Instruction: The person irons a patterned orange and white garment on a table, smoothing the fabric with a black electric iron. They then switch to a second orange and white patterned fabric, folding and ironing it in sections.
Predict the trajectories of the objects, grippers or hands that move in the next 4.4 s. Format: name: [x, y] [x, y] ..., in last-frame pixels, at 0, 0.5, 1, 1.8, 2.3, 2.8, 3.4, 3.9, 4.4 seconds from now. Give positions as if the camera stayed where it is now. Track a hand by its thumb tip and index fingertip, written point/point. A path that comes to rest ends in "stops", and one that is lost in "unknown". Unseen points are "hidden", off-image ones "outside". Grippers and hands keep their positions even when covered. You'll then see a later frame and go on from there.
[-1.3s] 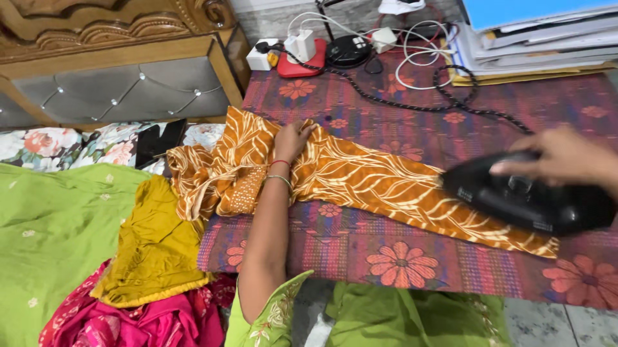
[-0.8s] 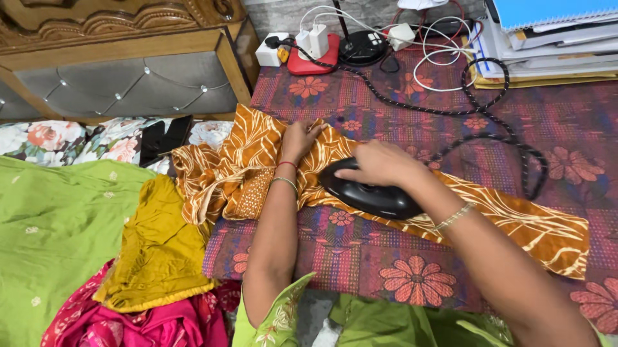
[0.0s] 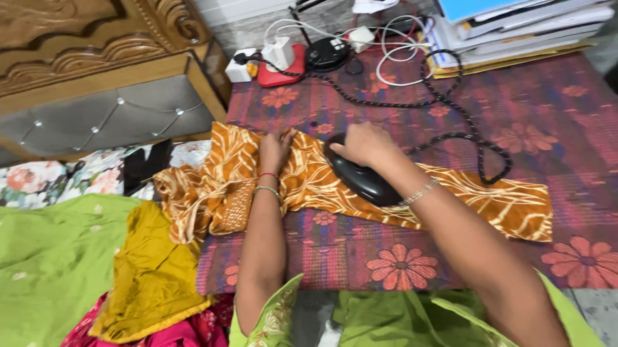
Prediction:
black electric iron: [367, 173] [554, 205] [389, 171] [409, 213] [505, 226] [373, 198] [396, 200] [378, 202] [385, 199]
left hand: [295, 132]/[288, 131] [296, 132]/[287, 133] [294, 134]/[286, 133] [292, 133]/[285, 132] [300, 140]/[288, 128] [306, 212]/[304, 203] [309, 206]/[308, 196] [318, 204]/[310, 202] [306, 207]/[301, 203]
right hand: [334, 148]/[358, 143] [517, 188]/[559, 179] [355, 157]/[384, 148] [375, 205]/[402, 193] [468, 217]/[490, 202] [341, 187]/[367, 173] [361, 191]/[389, 177] [344, 194]/[373, 179] [352, 193]/[379, 180]

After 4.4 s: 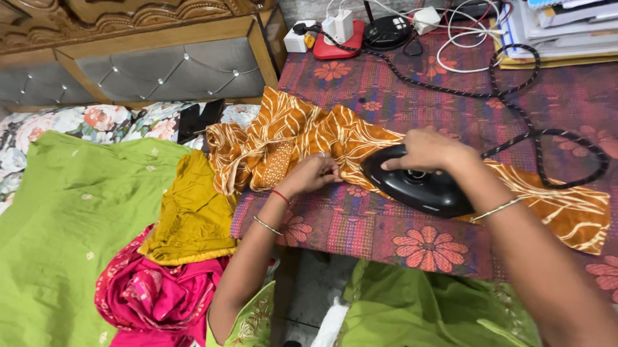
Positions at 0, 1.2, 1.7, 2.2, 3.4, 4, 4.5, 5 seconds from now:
black electric iron: [420, 182] [448, 199] [393, 169] [443, 183] [385, 173] [576, 218] outside outside
orange and white patterned garment: [351, 152] [359, 154] [339, 142] [360, 153] [351, 148] [380, 172] [358, 163] [401, 73]
left hand: [338, 179]/[334, 174] [347, 168]/[337, 172] [342, 168]/[335, 164] [346, 172]/[345, 163] [352, 144]/[346, 135] [390, 153]/[369, 127] [349, 140]/[350, 128] [397, 62]/[394, 51]
right hand: [386, 170]/[417, 162] [413, 188]/[440, 182] [364, 153]/[391, 142] [413, 166]/[443, 151] [358, 143]/[378, 137] [546, 176]/[596, 181] outside outside

